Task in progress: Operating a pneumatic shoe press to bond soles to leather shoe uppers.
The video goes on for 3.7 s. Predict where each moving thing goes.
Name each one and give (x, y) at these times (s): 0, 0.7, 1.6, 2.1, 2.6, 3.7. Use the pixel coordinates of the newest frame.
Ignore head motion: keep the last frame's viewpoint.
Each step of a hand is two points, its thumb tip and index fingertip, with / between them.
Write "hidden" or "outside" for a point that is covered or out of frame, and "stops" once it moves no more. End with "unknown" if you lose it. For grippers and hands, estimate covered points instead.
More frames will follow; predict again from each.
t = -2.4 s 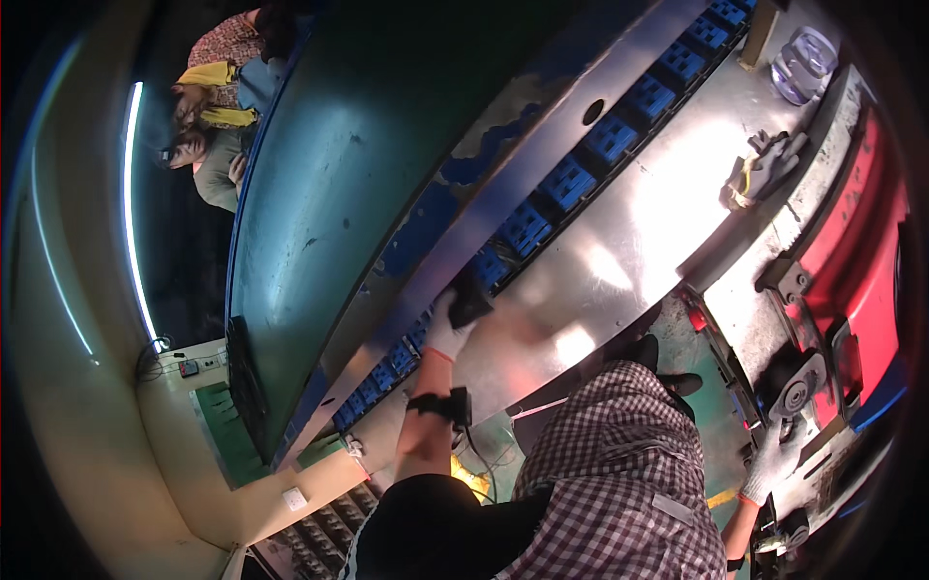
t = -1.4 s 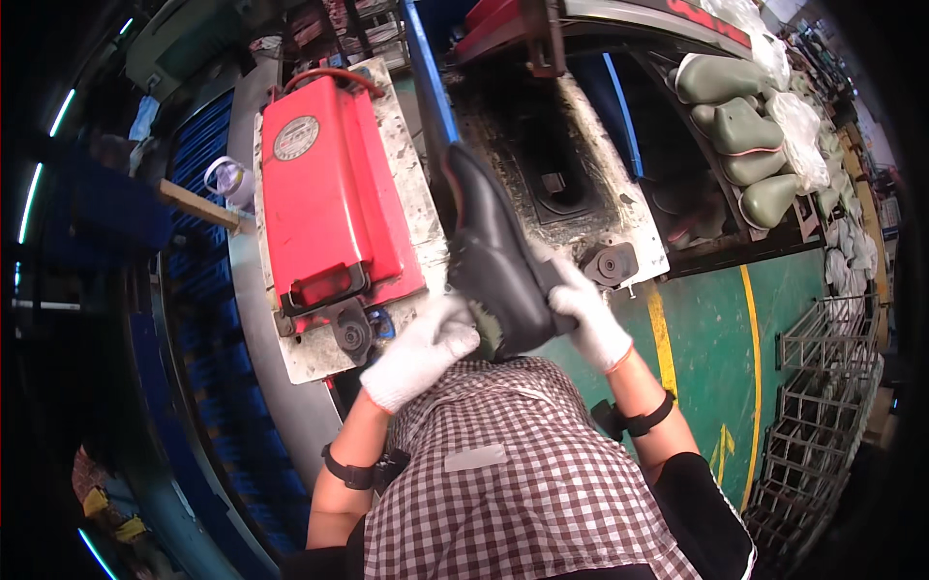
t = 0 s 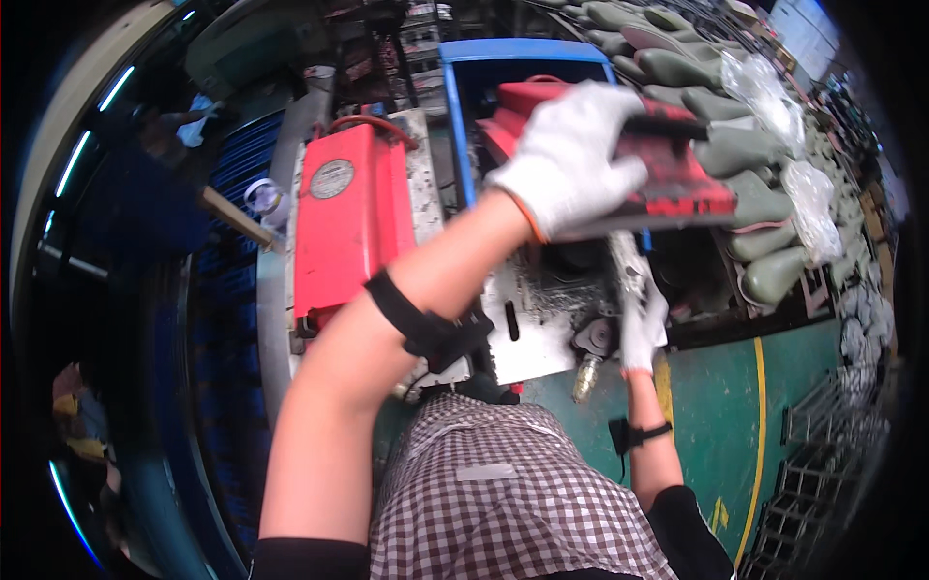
red press lid with round label: (610, 159) (555, 196) (536, 206) stops
brass press locking lever: (411, 391) (411, 391) (414, 382) (401, 373) stops
brass press locking lever: (585, 378) (608, 385) (629, 362) stops
left hand: (635, 164)/(636, 102) (578, 317)/(598, 296) (391, 331)/(373, 326) (399, 333)/(385, 321) stops
right hand: (630, 291)/(647, 280) (633, 364)/(615, 372) (434, 367)/(434, 354) (397, 379)/(405, 361) stops

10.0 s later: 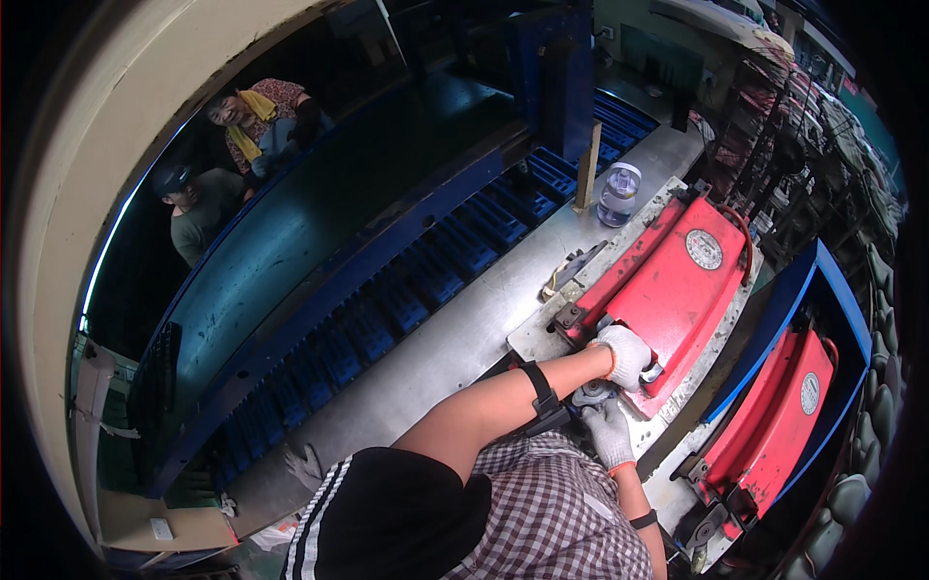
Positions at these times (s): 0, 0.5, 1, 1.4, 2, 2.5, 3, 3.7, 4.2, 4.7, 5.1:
black leather shoe on last: hidden hidden hidden hidden hidden hidden hidden hidden hidden (654, 311) (594, 310)
red press lid with round label: (674, 293) (674, 293) (674, 293) (674, 293) (674, 293) (674, 293) (674, 293) (674, 293) (703, 275) (725, 222) (725, 222)
brass press locking lever: (599, 412) (599, 412) (599, 413) (598, 410) (599, 414) (595, 413) (599, 410) (556, 407) (542, 397) stops
left hand: (627, 387)/(626, 370) (626, 387)/(626, 369) (627, 388)/(626, 370) (627, 384)/(625, 368) (627, 384)/(626, 371) (625, 386)/(623, 372) (629, 381)/(626, 368) (633, 381)/(627, 368) (738, 283)/(768, 248) (582, 272)/(584, 237) (568, 288)/(596, 295)
right hand: (585, 410)/(588, 401) (585, 411)/(588, 399) (585, 413)/(588, 401) (585, 409)/(587, 399) (585, 410)/(588, 401) (584, 413)/(589, 403) (585, 407)/(589, 401) (539, 405)/(539, 422) (644, 338)/(666, 325) (674, 331)/(678, 310) (610, 363)/(606, 342)

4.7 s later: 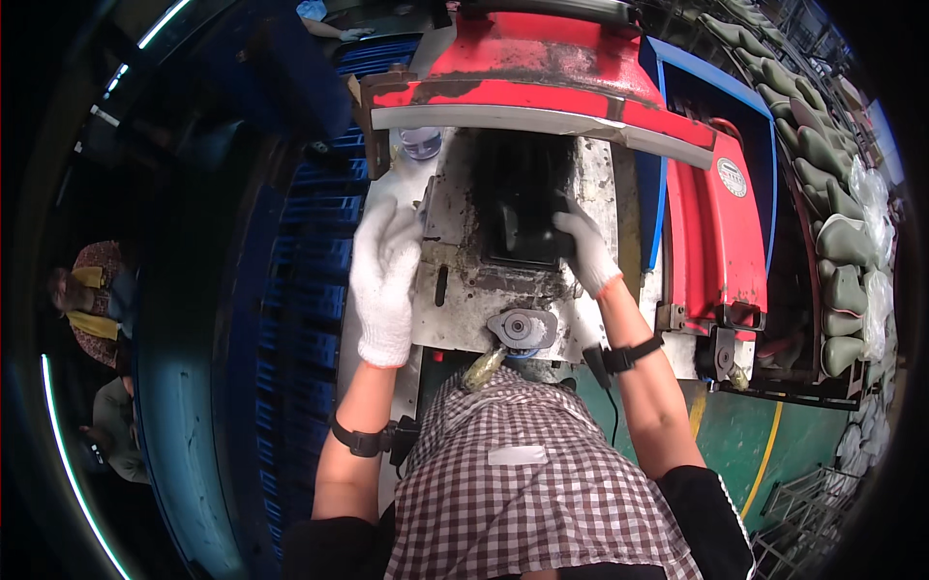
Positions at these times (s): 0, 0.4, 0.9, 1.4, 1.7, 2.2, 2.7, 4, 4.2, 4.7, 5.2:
black leather shoe on last: (525, 215) (455, 271) (416, 296) (388, 304) (361, 299) (338, 285) (349, 320) (286, 266) stops
left hand: (419, 243)/(398, 202) (422, 258)/(456, 241) (398, 284)/(431, 268) (360, 308)/(405, 286) (393, 334)/(406, 302) (402, 351)/(381, 304) (362, 332)/(362, 326) (418, 387)/(390, 359) (420, 381)/(395, 360) (472, 337)/(439, 304) (476, 339)/(443, 302)
right hand: (559, 215)/(550, 191) (519, 296)/(499, 277) (495, 274)/(445, 295) (460, 297)/(444, 292) (444, 314)/(429, 289) (436, 322)/(427, 302) (508, 308)/(504, 291) (502, 308)/(501, 300) stops

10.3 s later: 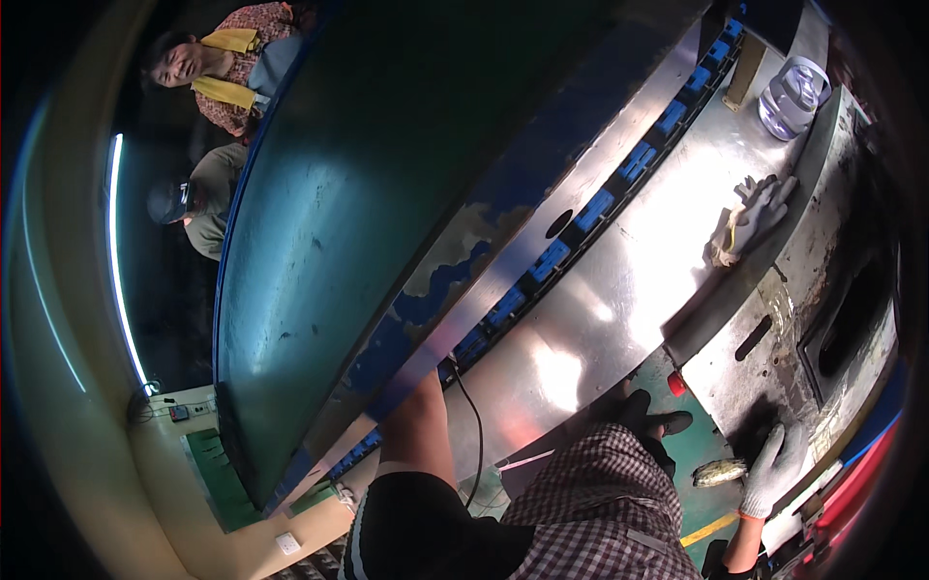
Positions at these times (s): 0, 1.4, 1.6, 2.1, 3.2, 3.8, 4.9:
brass press locking lever: (718, 473) (718, 473) (718, 473) (718, 473) (757, 484) (757, 491) hidden
brass press locking lever: outside outside outside outside outside (778, 569) (754, 571)
right hand: (781, 432)/(784, 414) (833, 321)/(864, 300) (821, 314)/(853, 293) (777, 467)/(774, 453) (771, 475)/(760, 468) (794, 556)/(800, 550) unknown

